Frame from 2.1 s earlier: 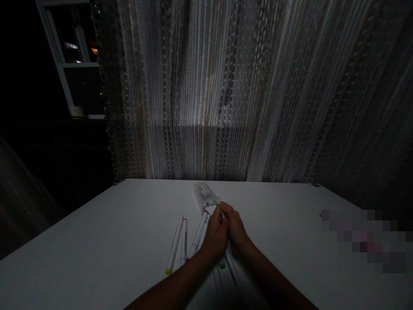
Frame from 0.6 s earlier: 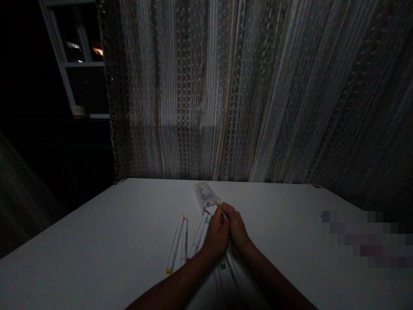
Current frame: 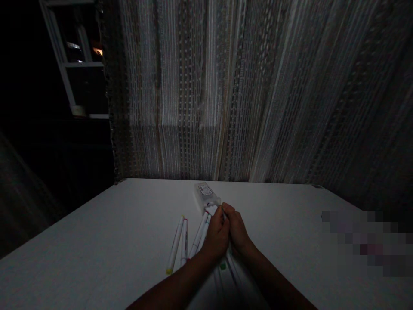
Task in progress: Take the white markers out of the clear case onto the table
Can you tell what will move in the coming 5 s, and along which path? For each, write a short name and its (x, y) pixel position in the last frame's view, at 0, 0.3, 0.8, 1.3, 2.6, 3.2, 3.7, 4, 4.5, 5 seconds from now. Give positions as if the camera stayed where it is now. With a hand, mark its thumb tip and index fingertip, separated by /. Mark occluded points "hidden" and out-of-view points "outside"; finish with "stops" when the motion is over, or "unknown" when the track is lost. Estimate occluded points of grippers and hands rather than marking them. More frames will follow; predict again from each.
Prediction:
white marker with dark green cap: (223, 212) (224, 213) (224, 212) (226, 212) (225, 214) (224, 213) (225, 208) (240, 201) (234, 207) hidden
left hand: (232, 212)/(233, 212) (231, 212)/(233, 213) (233, 211)/(234, 212) (234, 210)/(235, 211) (232, 212)/(235, 210) (233, 211)/(234, 212) (217, 200)/(215, 205) (192, 184)/(191, 185) (207, 206)/(206, 195) (200, 206)/(196, 198)
right hand: (223, 204)/(219, 214) (223, 205)/(220, 214) (223, 204)/(221, 215) (224, 202)/(221, 213) (223, 204)/(222, 214) (222, 202)/(219, 213) (214, 214)/(207, 214) (232, 206)/(230, 208) (232, 213)/(232, 214) (214, 227)/(222, 209)

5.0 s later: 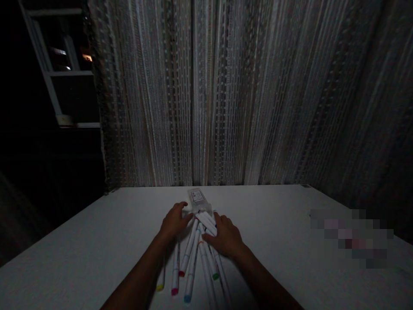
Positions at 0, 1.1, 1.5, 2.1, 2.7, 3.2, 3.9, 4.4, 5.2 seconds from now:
clear plastic case: (199, 201) (199, 201) (205, 202) (193, 199) (179, 206) (166, 207) (155, 217) (161, 220) (161, 220)
white marker with yellow cap: (163, 267) (209, 293) (241, 281) (232, 260) (230, 258) (227, 259) hidden hidden (279, 287)
white marker with pink cap: (176, 266) hidden hidden (228, 250) (205, 248) (200, 236) (212, 244) (214, 251) (228, 241)
white marker with light blue cap: (193, 265) (222, 250) hidden hidden (281, 231) (283, 235) stops
white marker with orange cap: (207, 276) (235, 297) (267, 280) hidden hidden (273, 252) (273, 252) (288, 252) (291, 254)
white marker with red cap: (189, 247) hidden hidden (223, 244) (213, 240) (202, 232) (212, 233) hidden hidden
white marker with green cap: (211, 258) hidden hidden hidden (222, 230) (241, 232) hidden hidden hidden
white marker with dark blue cap: (209, 219) (209, 219) (209, 219) (214, 212) (204, 215) (203, 211) (198, 212) hidden hidden
white marker with black cap: (230, 252) (230, 252) (230, 252) (230, 252) (230, 252) (230, 252) (230, 252) (263, 227) (261, 222)
left hand: (191, 213)/(188, 204) (214, 242)/(217, 229) (237, 246)/(239, 229) (209, 217)/(206, 209) (193, 219)/(194, 203) (190, 211)/(190, 201) (195, 224)/(197, 215) (207, 219)/(209, 215) (217, 250)/(223, 235)
right hand: (205, 233)/(213, 214) (213, 281)/(222, 231) (237, 258)/(233, 225) (236, 279)/(227, 234) (231, 262)/(225, 218) (199, 242)/(201, 222) (216, 261)/(214, 226) (234, 245)/(235, 223) (238, 234)/(242, 220)

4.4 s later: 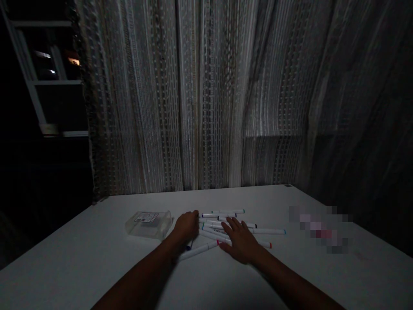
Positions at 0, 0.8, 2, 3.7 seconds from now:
white marker with yellow cap: hidden (248, 271) (236, 262) (236, 262)
white marker with pink cap: (200, 250) (213, 240) hidden (212, 233)
white marker with light blue cap: (267, 231) (267, 231) (255, 256) (244, 248)
white marker with orange cap: (260, 243) (263, 245) hidden (242, 238)
white marker with purple cap: (190, 243) hidden hidden (178, 236)
left hand: (196, 221)/(198, 217) (205, 250)/(210, 235) (224, 244)/(221, 230) (181, 264)/(182, 246)
right hand: (219, 243)/(222, 223) (223, 233)/(227, 220) (242, 234)/(243, 227) (253, 232)/(248, 234)

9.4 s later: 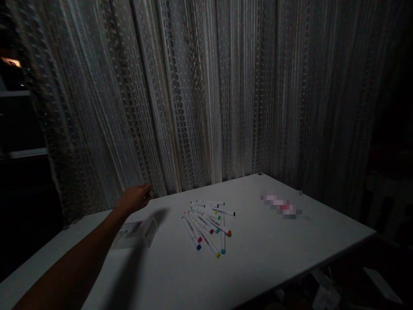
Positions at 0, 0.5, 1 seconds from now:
left hand: (148, 195)/(149, 195) (127, 167)/(125, 167) (164, 223)/(168, 221)

